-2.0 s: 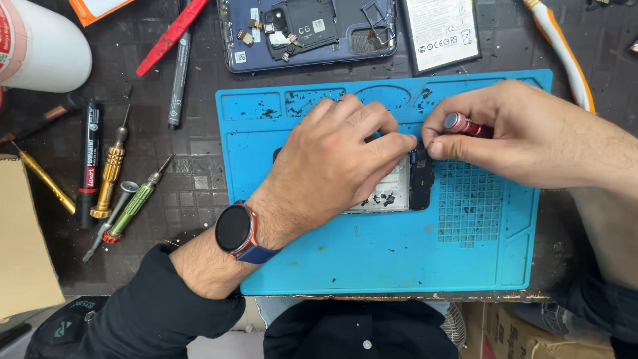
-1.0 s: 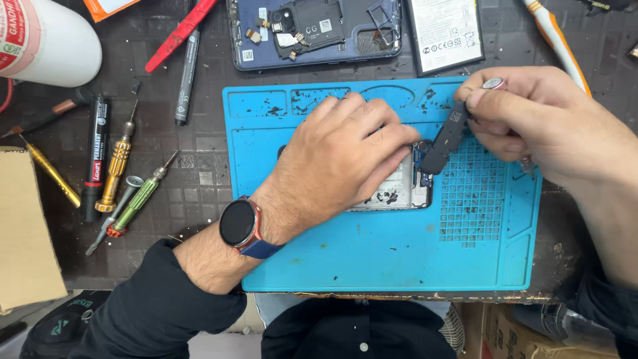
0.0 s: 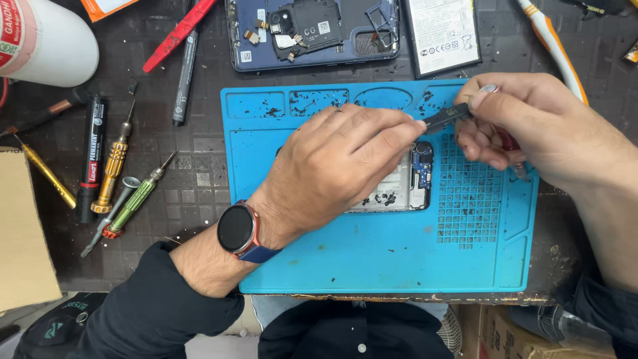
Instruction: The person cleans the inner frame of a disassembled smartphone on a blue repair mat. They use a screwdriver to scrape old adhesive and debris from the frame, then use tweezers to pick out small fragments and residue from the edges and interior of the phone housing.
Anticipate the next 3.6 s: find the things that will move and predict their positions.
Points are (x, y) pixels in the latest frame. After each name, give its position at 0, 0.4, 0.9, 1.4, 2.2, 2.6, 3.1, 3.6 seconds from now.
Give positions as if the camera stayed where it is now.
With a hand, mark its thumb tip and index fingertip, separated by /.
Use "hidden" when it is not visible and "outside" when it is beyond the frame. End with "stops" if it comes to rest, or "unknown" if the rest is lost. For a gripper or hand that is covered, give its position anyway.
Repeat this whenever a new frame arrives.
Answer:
smartphone inner frame: (384, 194) (384, 194) (384, 194) (384, 194) (384, 194) (374, 182) (391, 179) (400, 185)
red precision screwdriver: (505, 136) (493, 113) (491, 108) (489, 105) (463, 133) (444, 158) (458, 160) (444, 182)
black plastic speaker cover: (443, 119) (391, 60) (346, 19) (338, 36) stops
left hand: (398, 150)/(410, 130) (355, 88)/(351, 48) (313, 51)/(306, 9) (308, 48)/(318, 27) (375, 128)/(373, 101) (377, 232)/(380, 144) (391, 217)/(390, 139) (397, 224)/(389, 149)
right hand: (474, 98)/(460, 126) (467, 100)/(461, 129) (467, 103)/(461, 126) (464, 103)/(460, 127) (430, 174)/(448, 140) (421, 185)/(443, 149) (435, 172)/(460, 146) (432, 187)/(445, 165)

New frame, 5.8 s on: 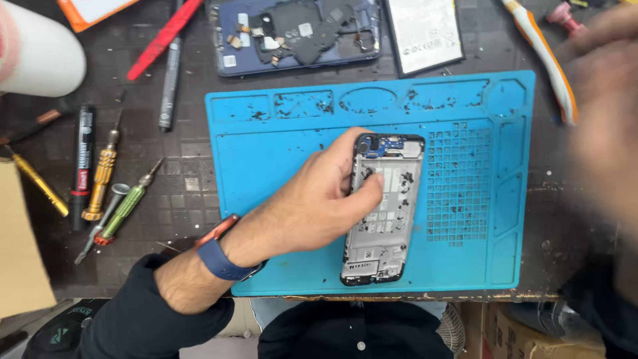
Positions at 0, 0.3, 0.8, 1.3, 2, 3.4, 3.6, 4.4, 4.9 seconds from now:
smartphone inner frame: (383, 209) (382, 207) (380, 205) (378, 204) (372, 210) (369, 219) (368, 218) (374, 211) (375, 210)
small blue circuit board: (387, 147) (387, 147) (387, 147) (387, 147) (391, 152) (398, 161) (397, 161) (423, 100) (357, 12)
long metal tweezers: hidden (398, 161) (419, 152) (410, 153) (418, 165) (436, 172) (431, 168) hidden hidden
left hand: (385, 178)/(394, 145) (384, 183)/(385, 155) (386, 181)/(388, 152) (380, 177)/(386, 152) (380, 164)/(382, 162) (390, 179)/(394, 165) (392, 179)/(396, 154) (391, 174)/(396, 154) (375, 183)/(387, 151)
right hand: (574, 90)/(576, 77) (418, 169)/(416, 147) (423, 159)/(428, 144) (416, 163)/(419, 144) (413, 173)/(419, 157) (407, 171)/(423, 152) (405, 170)/(409, 139) (432, 110)/(441, 95) (424, 24)/(426, 14)

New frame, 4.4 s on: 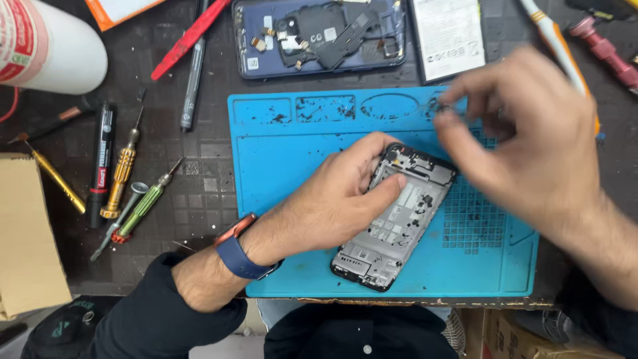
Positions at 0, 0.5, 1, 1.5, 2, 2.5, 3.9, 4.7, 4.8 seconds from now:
smartphone inner frame: (394, 217) (393, 217) (396, 232) (375, 221) (373, 222) (370, 218) (364, 220) (367, 217) (368, 216)
small blue circuit board: (444, 108) (380, 17) stops
long metal tweezers: hidden hidden (588, 37) (512, 87) (533, 153) (529, 186) (521, 151) (524, 165) (527, 158)
left hand: (407, 180)/(411, 160) (390, 188)/(402, 156) (408, 193)/(439, 157) (404, 186)/(413, 161) (400, 184)/(408, 158) (398, 185)/(408, 163) (394, 178)/(403, 158) (393, 179)/(404, 155) (395, 176)/(405, 152)
right hand: (450, 117)/(460, 103) (446, 32)/(449, 22) (567, 88)/(586, 68) (477, 145)/(498, 110) (453, 170)/(472, 147) (444, 185)/(450, 175) (443, 167)/(466, 156) stops

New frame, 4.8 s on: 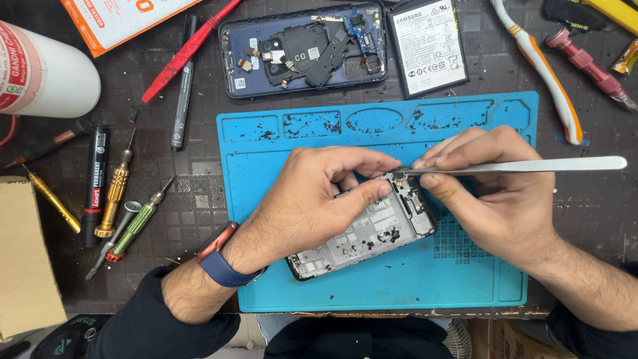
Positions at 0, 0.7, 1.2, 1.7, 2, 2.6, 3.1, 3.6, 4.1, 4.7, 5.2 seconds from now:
smartphone inner frame: (360, 227) (362, 224) (362, 220) (363, 225) (362, 225) (364, 223) (364, 228) (349, 227) (349, 225) (376, 174) (381, 163)
long metal tweezers: (514, 167) (499, 144) (494, 135) (497, 143) (492, 146) (521, 127) (456, 160) (446, 167) (443, 162) (480, 106) (505, 96)
tiny round vibration motor: (399, 175) (398, 168) (406, 166) (399, 169) (395, 172) (398, 185) (389, 179) (305, 87) (265, 68) (258, 70) hidden
left hand: (385, 188)/(394, 163) (382, 182)/(393, 157) (387, 183)/(396, 156) (394, 188)/(393, 164) (389, 182)/(388, 170) (391, 194)/(387, 183) (381, 189)/(382, 171) (300, 100)/(292, 96) (262, 81)/(251, 71) (365, 196)/(362, 148) (359, 165)/(374, 146)
right hand: (429, 179)/(451, 165) (459, 152)/(454, 154) (471, 140)/(458, 151) (460, 143)/(464, 155) (457, 153)/(456, 159) (515, 133)/(474, 162) (423, 188)/(427, 163) (421, 190)/(421, 179) (421, 182)/(421, 172) (463, 126)/(449, 131) (480, 120)/(473, 124)

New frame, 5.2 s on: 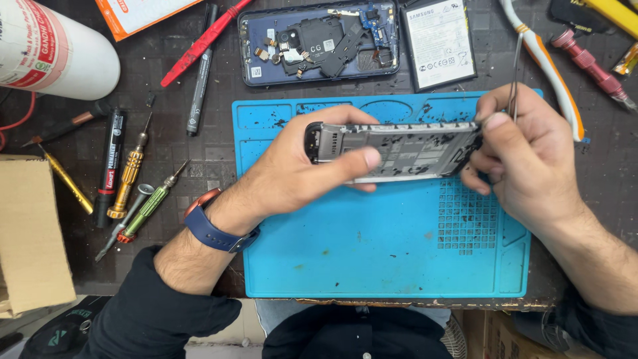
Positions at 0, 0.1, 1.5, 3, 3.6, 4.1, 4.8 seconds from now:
smartphone inner frame: (393, 152) (391, 151) (407, 168) (400, 144) (388, 157) (395, 188) (389, 172)
long metal tweezers: (513, 95) (515, 97) (532, 279) (502, 222) (496, 244) (468, 271) (571, 217)
left hand: (370, 155)/(384, 139) (362, 145)/(382, 137) (367, 211)/(325, 103) (356, 169)/(329, 87) (355, 195)/(321, 88) (368, 164)/(346, 141) (372, 145)/(349, 146)
right hand: (488, 117)/(480, 122) (490, 122)/(484, 125) (452, 217)/(494, 224) (439, 198)/(489, 183) (439, 213)/(475, 200) (435, 253)/(464, 234) (557, 236)/(496, 180)

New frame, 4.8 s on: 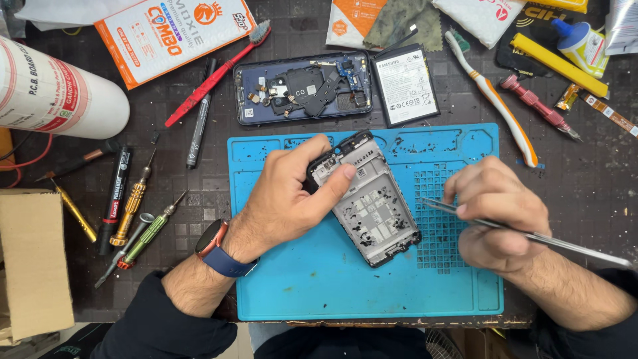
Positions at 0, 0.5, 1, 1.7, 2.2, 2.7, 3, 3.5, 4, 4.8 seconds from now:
smartphone inner frame: (364, 198) (373, 207) (373, 208) (373, 209) (374, 209) (375, 209) (375, 208) (374, 212) (375, 219) (377, 227)
long metal tweezers: (526, 235) (459, 210) (481, 225) (482, 241) (484, 233) (490, 233) (485, 192) (465, 168) (450, 169) (441, 176)
left hand: (352, 174)/(332, 175) (360, 182)/(343, 175) (363, 183)/(344, 173) (360, 183)/(339, 176) (361, 183)/(341, 174) (363, 185)/(345, 171) (363, 184)/(345, 170) (364, 185)/(339, 174) (366, 192)/(342, 177) (368, 200)/(344, 182)
right hand: (512, 252)/(463, 203) (428, 206)/(448, 191) (455, 230)/(461, 203) (451, 241)/(449, 223) (434, 229)/(440, 215) (439, 229)/(441, 215) (439, 202)/(441, 195) (422, 183)/(430, 188) (415, 190)/(422, 197) (413, 199)/(424, 208)

